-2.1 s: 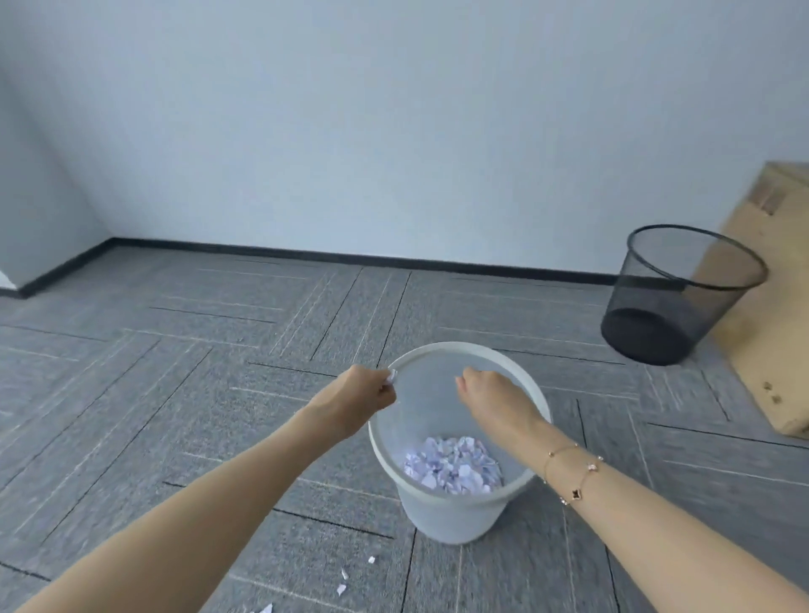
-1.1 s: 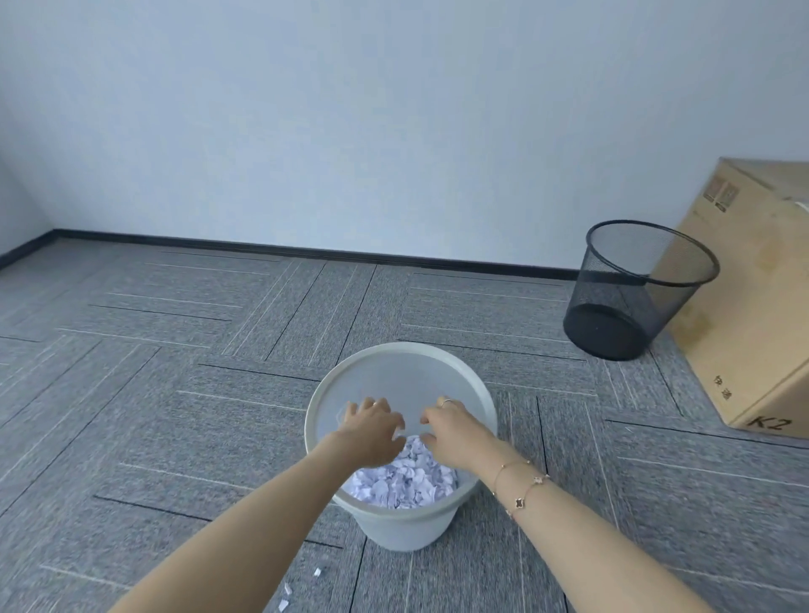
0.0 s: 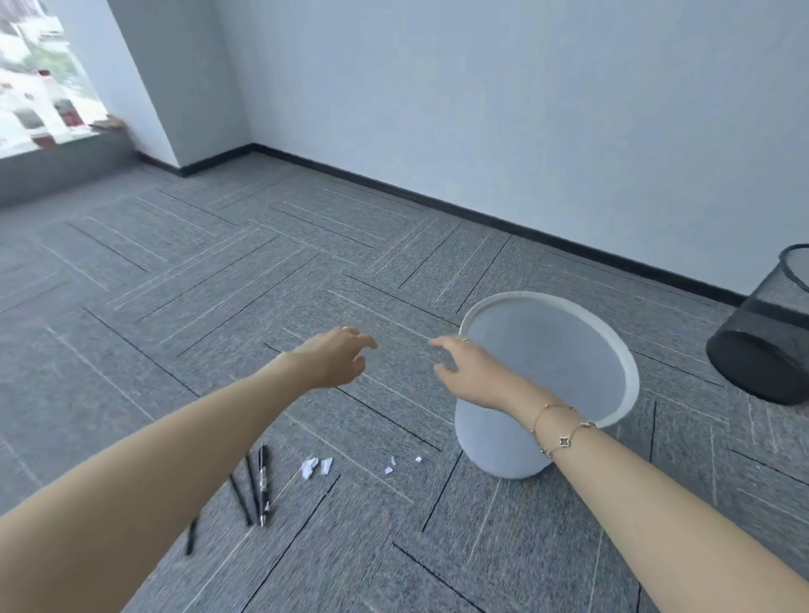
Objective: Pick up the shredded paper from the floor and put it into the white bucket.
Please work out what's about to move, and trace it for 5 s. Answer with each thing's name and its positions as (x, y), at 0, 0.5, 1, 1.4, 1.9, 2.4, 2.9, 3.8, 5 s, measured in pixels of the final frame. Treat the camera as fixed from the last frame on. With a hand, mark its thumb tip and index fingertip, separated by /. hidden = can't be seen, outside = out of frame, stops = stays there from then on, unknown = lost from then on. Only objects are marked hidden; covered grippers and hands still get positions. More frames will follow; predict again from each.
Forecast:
white paper scraps: (315, 466) (315, 466) (315, 466) (315, 466) (315, 466) (319, 468) (326, 469) (336, 464) (342, 461)
left hand: (365, 354)/(379, 340) (273, 448)/(290, 410) (270, 514)/(273, 497) (269, 500)/(269, 494) (272, 498)/(268, 501) (310, 472)/(306, 469) (314, 475)/(312, 473) (331, 470)/(334, 454) (335, 450)/(335, 451)
right hand: (437, 363)/(430, 340) (373, 434)/(362, 418) (369, 464)/(360, 455) (371, 470)/(364, 463) (398, 477)/(391, 466) (410, 469)/(405, 455) (417, 467)/(420, 455) (394, 460)/(394, 466) (392, 471)/(391, 472)

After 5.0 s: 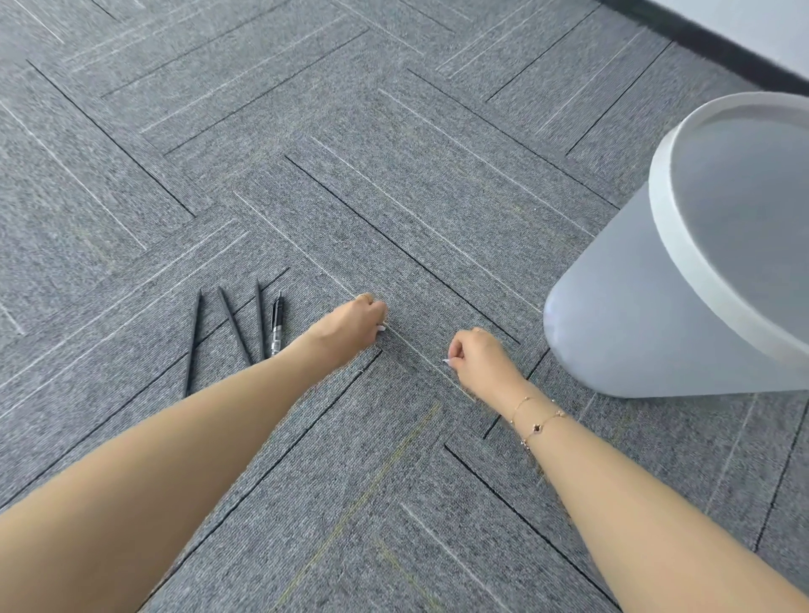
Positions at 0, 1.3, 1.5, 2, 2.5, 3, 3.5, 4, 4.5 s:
white paper scraps: (380, 329) (328, 325) (326, 288) (522, 77) hidden hidden hidden hidden hidden
tiny white paper scraps: (447, 361) (465, 367) (469, 354) (687, 202) hidden hidden hidden hidden hidden
left hand: (378, 319)/(376, 320) (320, 323)/(327, 320) (327, 294)/(335, 285) (512, 76)/(526, 82) (786, 225)/(788, 208) (720, 96)/(710, 111) (338, 244)/(346, 242) (338, 325)/(335, 314) (381, 290)/(379, 289)
right hand: (452, 357)/(451, 359) (476, 365)/(469, 361) (478, 353)/(475, 352) (725, 209)/(722, 222) outside outside (499, 232)/(485, 232) (440, 336)/(432, 338) (497, 298)/(481, 301)

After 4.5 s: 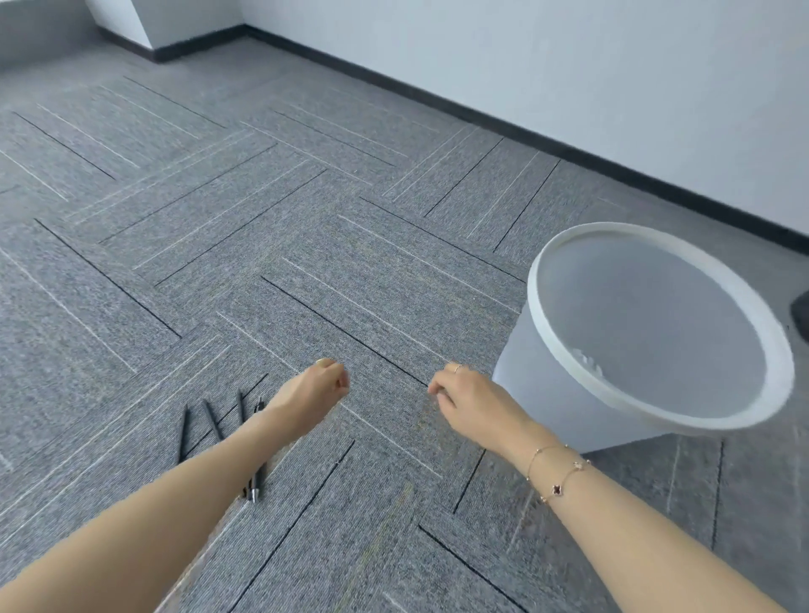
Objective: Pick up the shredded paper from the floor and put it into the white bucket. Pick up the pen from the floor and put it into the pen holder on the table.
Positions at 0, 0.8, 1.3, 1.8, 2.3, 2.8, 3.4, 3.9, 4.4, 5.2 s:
pair of black pencils: (198, 430) (198, 430) (198, 430) (198, 430) (198, 430) (201, 458) (211, 442) (197, 445) (181, 445) (208, 277)
black pen and pencil: (253, 445) (253, 445) (253, 445) (253, 445) (253, 445) (253, 445) (276, 447) (263, 436) (250, 435) (288, 283)
left hand: (348, 386)/(347, 385) (626, 315)/(617, 308) (455, 263)/(471, 250) (247, 350)/(266, 341) (169, 454)/(171, 450) (189, 469)/(179, 473) (219, 435)/(209, 458) (187, 445)/(183, 465) (181, 436)/(183, 457) (207, 263)/(211, 289)
right hand: (441, 384)/(430, 388) (696, 365)/(670, 354) (609, 303)/(576, 292) (409, 349)/(396, 343) (314, 420)/(307, 418) (268, 445)/(283, 456) (262, 451)/(278, 452) (261, 432)/(276, 440) (241, 438)/(256, 433) (273, 284)/(291, 303)

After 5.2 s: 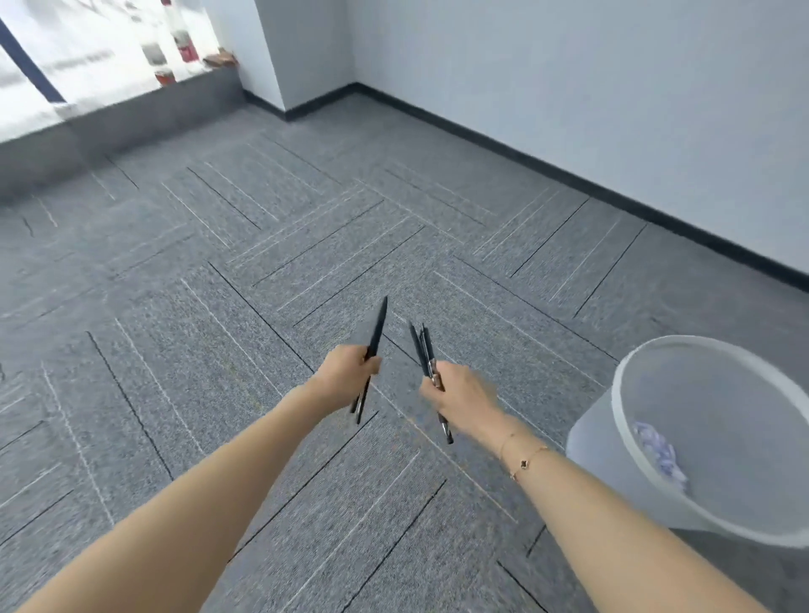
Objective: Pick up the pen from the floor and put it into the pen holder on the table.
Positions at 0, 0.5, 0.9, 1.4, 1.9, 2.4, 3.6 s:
pair of black pencils: (370, 359) (430, 151) outside hidden hidden hidden hidden
black pen and pencil: (432, 377) outside hidden hidden hidden hidden hidden
left hand: (378, 356)/(376, 371) outside unknown
right hand: (422, 377)/(435, 393) outside unknown

